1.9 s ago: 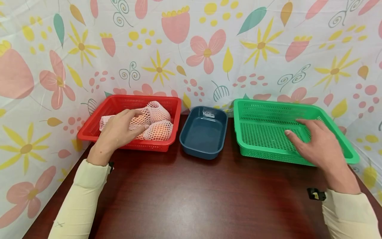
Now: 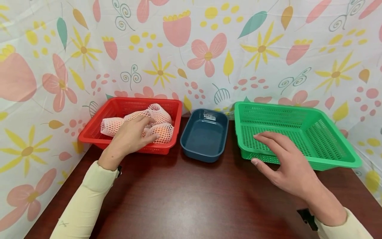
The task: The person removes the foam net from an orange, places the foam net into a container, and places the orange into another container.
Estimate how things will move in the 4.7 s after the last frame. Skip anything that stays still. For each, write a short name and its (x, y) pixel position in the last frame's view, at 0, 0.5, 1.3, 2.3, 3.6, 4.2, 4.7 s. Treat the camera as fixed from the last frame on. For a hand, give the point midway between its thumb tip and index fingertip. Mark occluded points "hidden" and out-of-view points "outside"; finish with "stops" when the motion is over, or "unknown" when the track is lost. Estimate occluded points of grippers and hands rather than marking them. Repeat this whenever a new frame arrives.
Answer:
left hand: (162, 129) (165, 130) (171, 130) stops
right hand: (259, 149) (253, 154) (239, 166) (237, 167) stops

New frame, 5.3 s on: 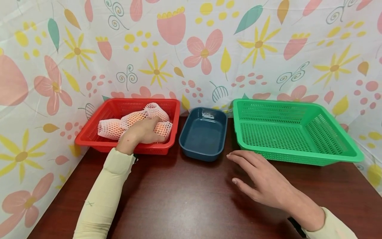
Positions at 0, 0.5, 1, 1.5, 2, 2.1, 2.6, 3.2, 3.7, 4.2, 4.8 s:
orange: (161, 129) (159, 126) (159, 123) (161, 121) (165, 120) (167, 120) (174, 124) (184, 130) (191, 137) (199, 144) (206, 151)
white foam net: (164, 129) (162, 126) (162, 123) (165, 120) (168, 119) (170, 119) (177, 123) (187, 129) (194, 136) (202, 144) (209, 151)
left hand: (169, 130) (168, 127) (168, 124) (171, 121) (176, 120) (177, 120) (185, 123) (194, 129) (202, 137) (210, 145) (214, 149)

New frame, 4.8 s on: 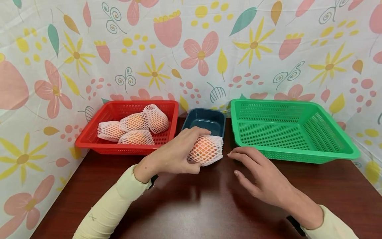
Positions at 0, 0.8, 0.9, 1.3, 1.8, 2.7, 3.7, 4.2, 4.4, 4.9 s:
orange: (204, 151) (210, 159) (210, 159) (210, 161) (211, 163) (213, 162) (215, 160) stops
white foam net: (207, 151) (212, 159) (213, 159) (213, 161) (213, 163) (215, 162) (213, 160) stops
left hand: (212, 149) (217, 158) (218, 159) (219, 161) (220, 162) (220, 161) (220, 156) stops
right hand: (238, 163) (240, 166) (240, 166) (238, 167) (235, 166) (231, 164) (226, 165) stops

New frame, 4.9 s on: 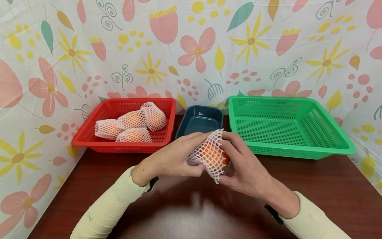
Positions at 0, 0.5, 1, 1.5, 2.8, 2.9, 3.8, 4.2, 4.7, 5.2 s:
orange: (214, 155) (216, 154) (218, 150) (221, 145) (244, 123) (246, 122) (248, 125) (247, 124) stops
white foam net: (209, 155) (209, 153) (208, 147) (207, 141) (204, 137) stops
left hand: (217, 150) (216, 147) (211, 146) (206, 141) (199, 135) (199, 135) (197, 136) (198, 139) (201, 141) (201, 137)
right hand: (221, 160) (221, 158) (224, 154) (225, 147) (248, 122) (250, 121) (250, 122) (250, 122) (251, 122) (250, 125)

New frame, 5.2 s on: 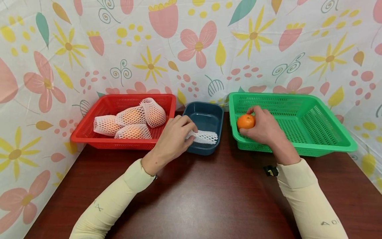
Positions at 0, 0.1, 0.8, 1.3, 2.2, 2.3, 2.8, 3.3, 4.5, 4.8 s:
orange: (246, 123) (246, 124) (246, 127) (245, 129) (245, 131) (245, 131) (245, 131) hidden hidden hidden
left hand: (201, 135) (200, 132) (201, 136) (202, 136) (202, 141) (202, 141) (200, 137) (195, 129) (183, 119) (181, 118)
right hand: (251, 122) (251, 124) (251, 125) (251, 128) (251, 129) (251, 129) (250, 128) (250, 124) (242, 119) (238, 119)

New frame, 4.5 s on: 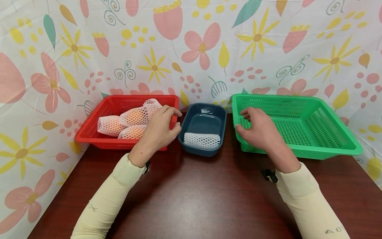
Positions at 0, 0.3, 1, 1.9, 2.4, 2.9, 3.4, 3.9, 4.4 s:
left hand: (186, 120) (184, 119) (179, 118) (171, 120) (160, 121) (151, 124) (148, 130) stops
right hand: (245, 120) (242, 121) (234, 129) (229, 141) (228, 155) (228, 162) (228, 163) (227, 163) (224, 164)

